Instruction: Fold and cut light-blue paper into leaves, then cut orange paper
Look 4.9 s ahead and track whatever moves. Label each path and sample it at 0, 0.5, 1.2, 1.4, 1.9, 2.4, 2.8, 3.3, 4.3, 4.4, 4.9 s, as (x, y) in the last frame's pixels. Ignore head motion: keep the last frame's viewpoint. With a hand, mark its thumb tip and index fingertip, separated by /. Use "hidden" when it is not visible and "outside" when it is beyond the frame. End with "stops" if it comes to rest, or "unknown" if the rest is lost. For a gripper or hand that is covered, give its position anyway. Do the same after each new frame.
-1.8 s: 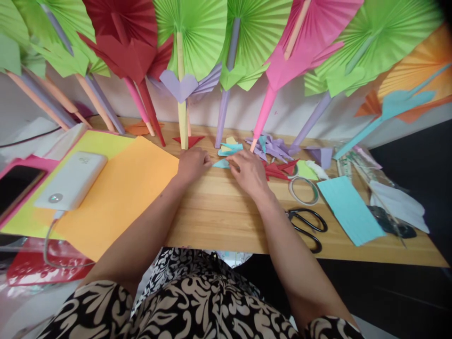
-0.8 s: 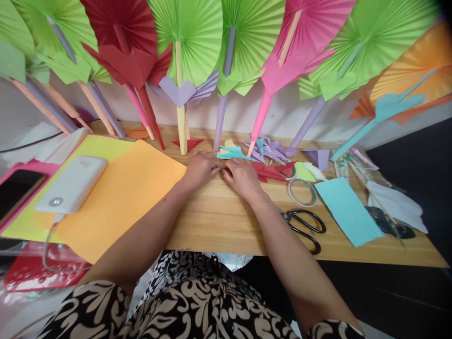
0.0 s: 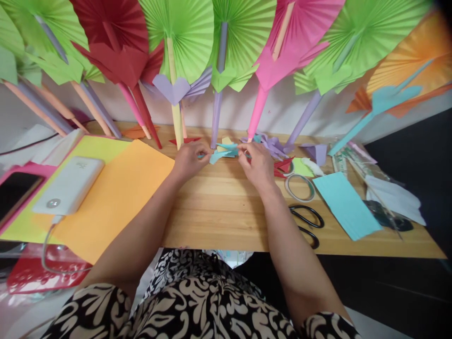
small folded light-blue paper: (218, 156) (219, 170) (218, 164) (217, 164) (218, 165) (218, 164) (217, 165) (218, 167) (217, 161) stops
left hand: (209, 155)/(209, 159) (216, 165)/(216, 168) (211, 159)/(218, 160) (210, 158)/(216, 161) (207, 160)/(209, 167) (202, 163)/(205, 169) (207, 158)/(210, 163) (214, 161)/(216, 164) (212, 161)/(212, 166) (211, 160)/(211, 166) (209, 159)/(207, 164)
right hand: (239, 153)/(234, 150) (222, 165)/(220, 168) (225, 161)/(219, 162) (227, 162)/(220, 163) (226, 165)/(221, 166) (228, 158)/(223, 157) (224, 163)/(222, 164) stops

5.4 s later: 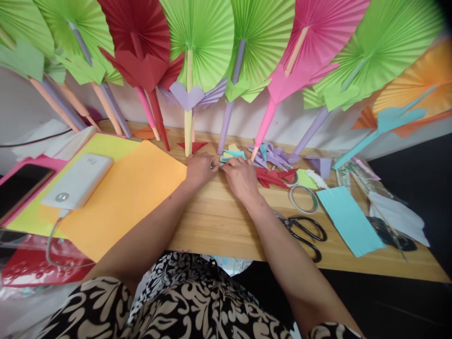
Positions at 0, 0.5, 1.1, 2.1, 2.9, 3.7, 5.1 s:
small folded light-blue paper: (221, 165) (223, 166) (219, 165) (226, 163) (224, 162) (220, 144) hidden
left hand: (214, 165)/(213, 168) (213, 165)/(212, 168) (213, 165)/(212, 168) (231, 160)/(222, 167) (221, 152)/(215, 159) (229, 144)/(223, 153) unknown
right hand: (225, 170)/(222, 170) (236, 174)/(232, 174) (225, 167)/(223, 170) (227, 165)/(226, 171) (228, 166)/(229, 171) (246, 186)/(242, 188) (276, 153)/(273, 146)

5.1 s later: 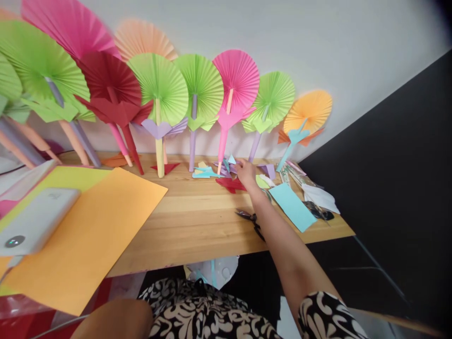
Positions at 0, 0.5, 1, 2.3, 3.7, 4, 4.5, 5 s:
bunch of light-blue paper leaves: (206, 172) (206, 172) (206, 172) (248, 167) (212, 165) (220, 169) (254, 183) (259, 188)
right hand: (237, 165)/(234, 160) (230, 165)/(229, 160) (224, 169)/(224, 163) (242, 174)/(243, 172) (208, 171)/(211, 170) (217, 172)/(218, 171) (246, 187)/(245, 187) (250, 190)/(248, 190)

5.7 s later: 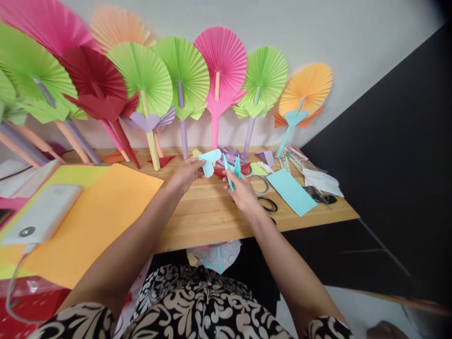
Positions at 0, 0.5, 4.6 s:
bunch of light-blue paper leaves: (233, 170) (240, 166) (207, 160)
light-blue paper heart: (210, 161) (226, 174) (197, 165)
left hand: (207, 161)/(207, 165) (211, 179)/(213, 171) (54, 207)/(44, 187)

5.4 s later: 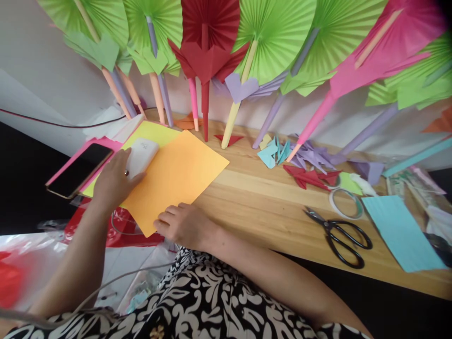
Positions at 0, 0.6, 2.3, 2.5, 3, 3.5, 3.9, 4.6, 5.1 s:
orange paper sheet: (173, 177) (174, 178) (178, 180) (176, 181) (178, 179) (215, 205) (241, 208) (245, 205) (250, 211)
black scissors: (338, 234) (338, 234) (338, 234) (338, 234) (338, 234) (338, 234) (336, 229) (349, 237) (360, 238)
right hand: (161, 227)/(163, 227) (165, 222)/(169, 226) (176, 223)/(177, 226) (171, 223)/(169, 224) (172, 218)/(172, 221) (263, 230)/(258, 236) (342, 247)/(330, 233) (360, 251)/(361, 241) (369, 240)/(364, 230)

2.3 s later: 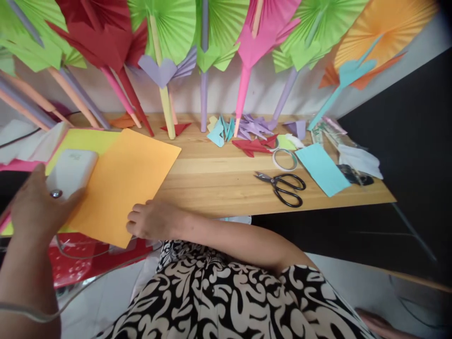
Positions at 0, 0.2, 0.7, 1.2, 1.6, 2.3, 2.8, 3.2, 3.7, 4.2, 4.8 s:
orange paper sheet: (127, 184) (126, 185) (128, 183) (170, 196) (199, 191) (203, 187) (208, 191) (209, 190) (251, 192) (214, 180) (218, 186)
black scissors: (282, 186) (282, 186) (282, 186) (282, 186) (278, 183) (291, 186) (295, 183) (302, 186) stops
right hand: (133, 227)/(137, 230) (127, 228)/(127, 231) (125, 223)/(129, 226) (216, 203)/(212, 209) (281, 194)/(272, 187) (297, 193)/(297, 186) (298, 182)/(295, 176) (254, 224)/(242, 204) (314, 193)/(308, 191) (263, 165)/(267, 177) (275, 188)/(276, 168)

